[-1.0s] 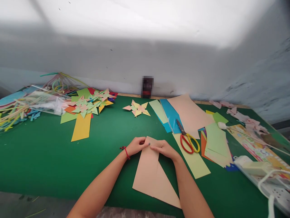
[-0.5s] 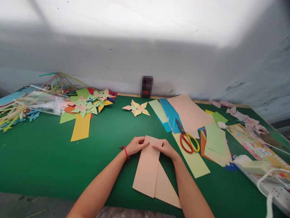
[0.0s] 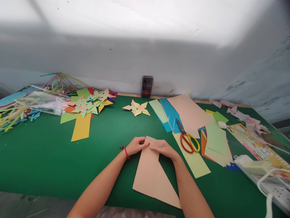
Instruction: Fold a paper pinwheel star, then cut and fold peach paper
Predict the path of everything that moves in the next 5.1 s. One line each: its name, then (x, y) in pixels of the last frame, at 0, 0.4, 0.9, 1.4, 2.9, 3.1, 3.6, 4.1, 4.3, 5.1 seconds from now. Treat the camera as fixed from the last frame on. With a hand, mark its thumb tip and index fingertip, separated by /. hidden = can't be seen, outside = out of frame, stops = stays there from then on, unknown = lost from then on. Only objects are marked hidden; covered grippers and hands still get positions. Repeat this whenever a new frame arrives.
folded peach paper sheet: (152, 173) (152, 173) (152, 173) (152, 173) (149, 166) (149, 164) (149, 160) (148, 157) stops
left hand: (149, 143)/(145, 147) (149, 143)/(146, 147) (149, 143)/(147, 147) (149, 143)/(146, 147) (140, 132)/(138, 138) (141, 133)/(139, 138) (143, 134)/(140, 139) (144, 136)/(142, 139) (144, 136)/(142, 139) (145, 138)/(144, 142)
right hand: (152, 148)/(148, 143) (152, 148)/(148, 144) (152, 148)/(148, 144) (152, 148)/(148, 143) (152, 149)/(152, 150) (153, 148)/(153, 150) (153, 145)/(152, 146) (153, 140)/(155, 144) (152, 142)/(155, 147) (153, 140)/(152, 138)

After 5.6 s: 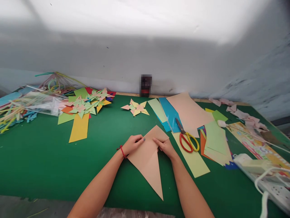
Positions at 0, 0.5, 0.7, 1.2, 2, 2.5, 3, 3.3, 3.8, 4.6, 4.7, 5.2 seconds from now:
folded peach paper sheet: (147, 157) (148, 155) (148, 155) (148, 156) (152, 149) (153, 146) (152, 145) (151, 145) (151, 145) (147, 141) (146, 141) (153, 130)
left hand: (144, 139)/(142, 144) (145, 140)/(140, 145) (145, 140)/(139, 145) (145, 140)/(139, 145) (142, 139)/(141, 143) (141, 135)/(141, 139) (141, 136)/(137, 143) (141, 136)/(144, 135) (141, 136)/(144, 134) (137, 133)/(140, 131) (136, 133)/(139, 132) (130, 126)/(138, 127)
right hand: (153, 139)/(156, 145) (154, 138)/(159, 147) (154, 138)/(158, 145) (154, 139)/(157, 143) (161, 134)/(160, 138) (165, 131)/(164, 135) (165, 132)/(164, 130) (166, 131)/(164, 130) (166, 132)/(164, 131) (158, 136)/(157, 137) (157, 137)/(155, 138) (158, 142)/(156, 139)

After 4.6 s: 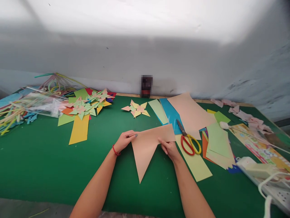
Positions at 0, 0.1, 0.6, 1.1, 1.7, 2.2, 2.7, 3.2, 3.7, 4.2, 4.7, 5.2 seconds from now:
folded peach paper sheet: (148, 144) (147, 143) (154, 133) (149, 136) (152, 139) (150, 141) stops
left hand: (137, 136)/(140, 133) (136, 135)/(139, 134) (130, 129)/(139, 129) (141, 139)/(142, 133) (142, 142)/(143, 132) (142, 143)/(142, 136) (140, 138)/(141, 139) (141, 139)/(141, 139) (141, 141)/(141, 139) (140, 141)/(141, 139) stops
right hand: (159, 139)/(158, 139) (158, 140)/(156, 141) (159, 145)/(157, 142) (162, 138)/(161, 128) (154, 141)/(151, 140) (153, 144)/(149, 145) stops

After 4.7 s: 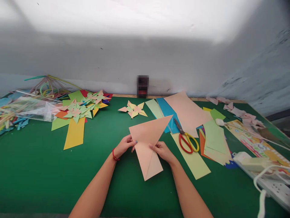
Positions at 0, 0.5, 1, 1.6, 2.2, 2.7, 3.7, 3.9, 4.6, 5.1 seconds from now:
folded peach paper sheet: (147, 142) (147, 142) (147, 142) (148, 145) (147, 147) (148, 146) (149, 135) (145, 137) (144, 138) (139, 138)
left hand: (138, 141)/(138, 141) (138, 141)/(138, 142) (138, 141)/(137, 141) (134, 134)/(136, 133) (130, 133)/(133, 127) (136, 135)/(135, 140) (127, 129)/(134, 126) (126, 132)/(132, 124) (133, 135)/(135, 127) (126, 129)/(130, 128)
right hand: (150, 145)/(147, 147) (150, 145)/(147, 147) (149, 145)/(147, 147) (148, 148)/(146, 150) (152, 144)/(150, 147) (156, 138)/(156, 144) (157, 144)/(155, 137) (152, 143)/(149, 137) (155, 143)/(149, 138) (184, 142)/(188, 133)

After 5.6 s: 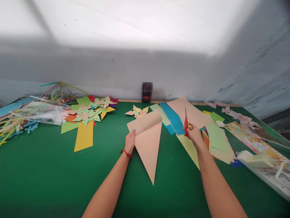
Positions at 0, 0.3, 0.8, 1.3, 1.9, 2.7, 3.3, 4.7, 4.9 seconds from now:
folded peach paper sheet: (148, 138) (149, 148) (149, 148) (148, 129) (144, 128) (152, 134) (156, 138) stops
red and yellow scissors: (186, 124) (173, 124) (176, 127) (180, 126) (169, 130) (172, 130) (175, 130) stops
left hand: (136, 129)/(138, 129) (142, 133)/(143, 137) (142, 133)/(143, 135) (140, 135)/(144, 139) (144, 134)/(145, 131) (148, 141)/(147, 137) (148, 141)/(148, 135) (144, 136)/(145, 138) (140, 132)/(140, 135)
right hand: (182, 127)/(185, 123) (170, 124)/(171, 120) (171, 126)/(171, 125) (172, 125)/(176, 123) (161, 130)/(164, 126) (168, 128)/(168, 130) (169, 131)/(170, 127) stops

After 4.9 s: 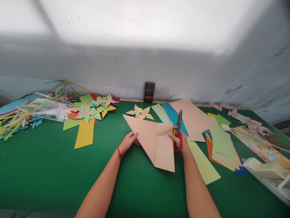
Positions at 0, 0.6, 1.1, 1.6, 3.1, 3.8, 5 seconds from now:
folded peach paper sheet: (154, 139) (153, 133) (152, 134) (147, 110) (143, 103) stops
red and yellow scissors: (178, 133) (177, 132) (179, 131) (180, 130) (165, 140) (164, 140) (162, 140)
left hand: (139, 133)/(140, 135) (139, 132)/(140, 137) (145, 141)/(144, 142) (142, 117)/(141, 123) (139, 111)/(139, 118) stops
right hand: (169, 134)/(172, 127) (168, 133)/(171, 127) (170, 133)/(172, 126) (177, 127)/(175, 127) (163, 135)/(159, 139) (162, 135)/(159, 140) (159, 138)/(158, 143)

